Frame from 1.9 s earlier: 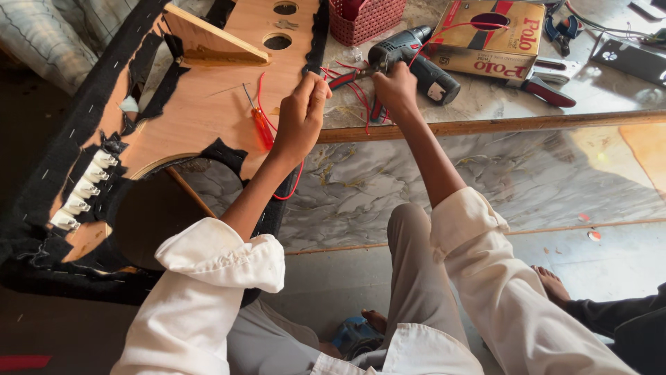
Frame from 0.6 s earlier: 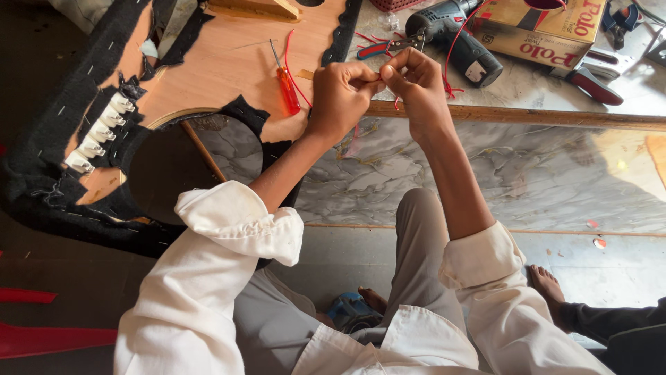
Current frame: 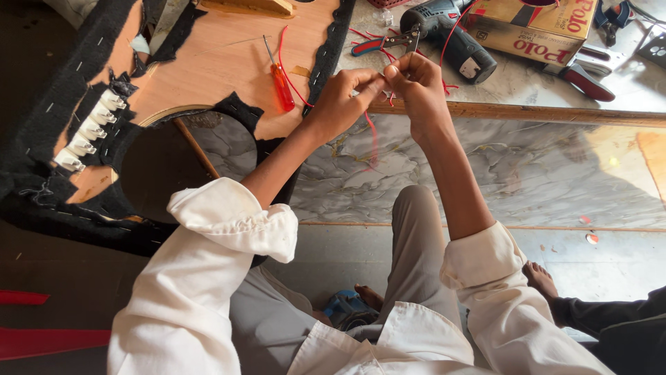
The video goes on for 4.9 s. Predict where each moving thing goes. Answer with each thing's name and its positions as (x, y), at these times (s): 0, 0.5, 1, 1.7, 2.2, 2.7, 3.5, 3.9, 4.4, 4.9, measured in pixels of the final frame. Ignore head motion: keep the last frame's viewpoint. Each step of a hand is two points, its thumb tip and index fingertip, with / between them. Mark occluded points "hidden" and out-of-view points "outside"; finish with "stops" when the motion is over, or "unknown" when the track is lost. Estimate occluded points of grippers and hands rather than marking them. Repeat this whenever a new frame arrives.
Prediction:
short red wire: (374, 133) (351, 144) (351, 146) (323, 153) (371, 99) (372, 98) (346, 139) (343, 142) (332, 58) (280, 53)
short red wire: (282, 67) (282, 67) (282, 67) (282, 67) (282, 67) (282, 67) (282, 67) (282, 67) (282, 67) (277, 32)
left hand: (383, 85)/(385, 84) (380, 93)/(368, 95) (380, 98)/(369, 97) (376, 99)/(367, 99) (375, 102)/(368, 101) (375, 100)/(366, 102) (381, 101)/(370, 102) (377, 90)/(370, 91) (271, 18)/(275, 22) (254, 28)/(264, 24)
right hand: (385, 69)/(389, 76) (389, 68)/(393, 74) (385, 77)/(388, 79) (389, 79)/(387, 94) (385, 88)/(381, 95) (381, 88)/(379, 93) (385, 87)/(385, 91) (388, 86)/(378, 89) (345, 95)/(336, 93) (293, 70)/(287, 59)

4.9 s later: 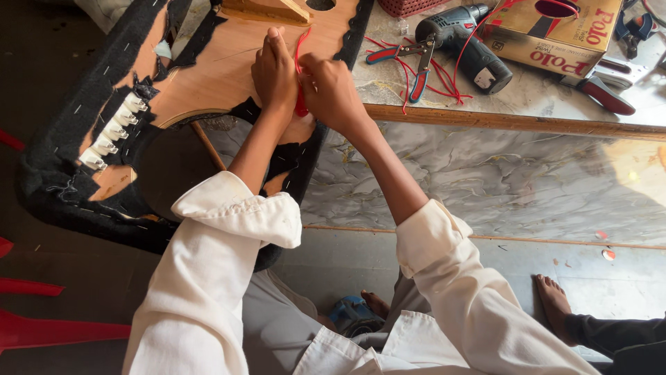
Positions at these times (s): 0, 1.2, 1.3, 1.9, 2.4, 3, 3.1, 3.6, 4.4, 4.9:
wire stripper with red and blue handles: (419, 51) (497, 26) (488, 43) (439, 57) (526, 5) (437, 68) (431, 71) (423, 79) (405, 86) (407, 92)
short red wire: (298, 57) (320, 102) (321, 102) (321, 100) (317, 92) (311, 79) stops
short red wire: hidden (403, 73) (403, 73) (403, 57) (414, 60) (296, 125) (296, 128) (287, 138) stops
short red wire: (303, 40) (314, 108) (315, 107) (316, 106) (312, 94) (305, 74) stops
left hand: (273, 32)/(283, 28) (296, 43)/(279, 43) (296, 43)/(280, 43) (294, 40)/(278, 42) (383, 28)/(373, 13) (395, 61)/(394, 69) (392, 62)/(389, 72) (389, 65)/(395, 62) (389, 68)/(384, 74) (398, 79)/(384, 79)
right hand: (309, 75)/(304, 64) (463, 61)/(474, 58) (453, 73)/(470, 66) (429, 74)/(429, 69) (496, 33)/(495, 38) (430, 86)/(421, 78) (419, 88)/(411, 85) (410, 84)/(399, 89) (388, 94)/(403, 106) (391, 98)/(403, 107)

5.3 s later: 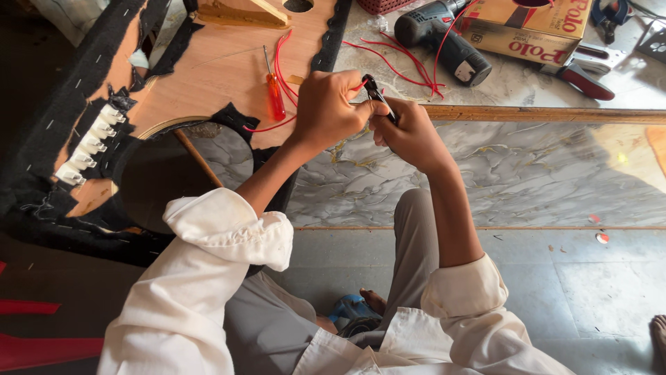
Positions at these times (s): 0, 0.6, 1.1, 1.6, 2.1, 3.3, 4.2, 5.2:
wire stripper with red and blue handles: (377, 96) (408, 70) (380, 57) stops
short red wire: (275, 126) (283, 143) (277, 147) (377, 88) (289, 146) (337, 156) stops
left hand: (388, 105)/(345, 101) (358, 58)/(348, 79) (365, 77)/(368, 84) (379, 89)/(376, 99) (389, 89)/(384, 87) (384, 105)/(379, 100) (382, 103)/(375, 100) (380, 104)/(372, 103)
right hand: (373, 116)/(372, 124) (410, 58)/(398, 62) (393, 63)/(387, 68) (387, 76)/(388, 80) (390, 74)/(395, 83) (390, 79)/(393, 88) (390, 90)/(395, 91) (391, 95)/(385, 105)

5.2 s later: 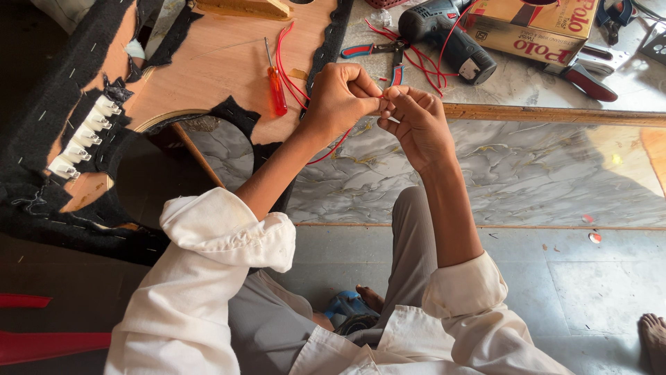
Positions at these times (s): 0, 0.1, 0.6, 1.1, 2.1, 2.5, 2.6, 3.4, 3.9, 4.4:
short red wire: (335, 148) (335, 147) (333, 147) (331, 148) (375, 103) (375, 103) (375, 103) (375, 109) (379, 92) (305, 98)
left hand: (384, 99)/(376, 98) (385, 99)/(377, 98) (387, 97)/(379, 96) (384, 98)/(379, 95) (374, 100)/(368, 74) (374, 102)/(369, 76) (376, 103)/(369, 76) (375, 106)/(372, 81) (376, 95)/(363, 71) (295, 34)/(276, 31)
right hand: (396, 89)/(389, 100) (396, 89)/(390, 100) (400, 87)/(389, 98) (396, 89)/(392, 97) (395, 93)/(387, 99) (391, 96)/(383, 100) (391, 96)/(383, 101) (386, 102)/(381, 110) (385, 99)/(379, 91) (336, 130)/(323, 126)

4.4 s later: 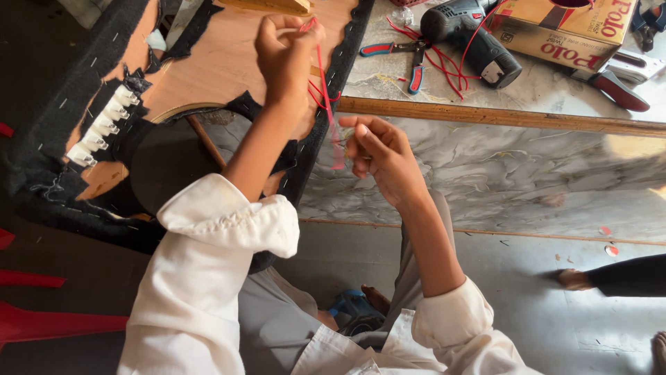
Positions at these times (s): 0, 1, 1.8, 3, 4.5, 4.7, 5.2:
wire stripper with red and blue handles: (412, 49) (412, 49) (412, 49) (412, 49) (429, 90) (423, 96) (419, 111)
short red wire: (318, 91) (317, 74) (318, 61) stops
short red wire: (326, 94) (315, 78) (297, 27) (304, 45) stops
short red wire: hidden (454, 67) (448, 59) (398, 26) (401, 50) (400, 60) (391, 68)
short red wire: (315, 99) (317, 82) (310, 27) (309, 42) stops
left hand: (319, 28)/(300, 24) (301, 49)/(304, 45) (330, 70)/(316, 61) (404, 61)/(406, 41) (390, 66)/(390, 63) (392, 72)/(391, 69) (394, 77)/(398, 67)
right hand: (356, 128)/(343, 123) (329, 81)/(340, 76) (467, 56)/(467, 52) (416, 49)/(428, 36) (397, 118)/(397, 84) (395, 120)/(397, 91) (396, 125)/(401, 101)

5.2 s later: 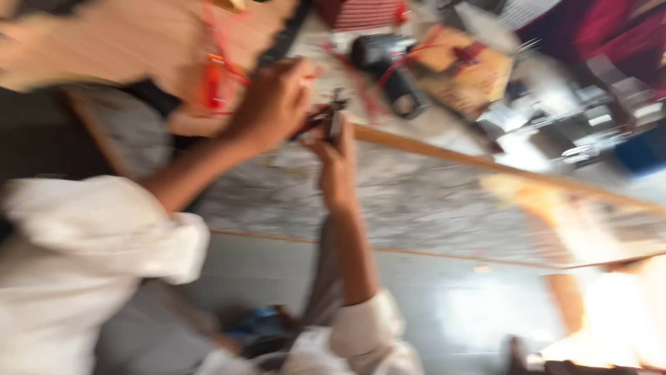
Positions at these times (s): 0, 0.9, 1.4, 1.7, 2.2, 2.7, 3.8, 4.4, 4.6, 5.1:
wire stripper with red and blue handles: (331, 118) (165, 168) (105, 143) (137, 143) (315, 125) (320, 113) (352, 102) (355, 106) (355, 105) (386, 111)
short red wire: (310, 76) (180, 81) (116, 84) (162, 75) (323, 37) (320, 40) (324, 83) (325, 83) (327, 86) (341, 81)
left hand: (315, 86)/(319, 76) (160, 112)/(163, 125) (139, 98)/(151, 125) (182, 91)/(190, 112) (337, 62)/(339, 72) (324, 51)/(333, 79) (325, 74)/(322, 80) (325, 78)/(322, 85) (327, 77)/(323, 83) (369, 102)/(329, 99)
right hand: (319, 133)/(324, 110) (367, 152)/(390, 115) (420, 107)/(458, 58) (438, 105)/(490, 57) (335, 110)/(357, 61) (333, 124)/(341, 77) (328, 116)/(332, 84) (331, 118)/(336, 85) (333, 120)/(337, 88) (356, 118)/(353, 121)

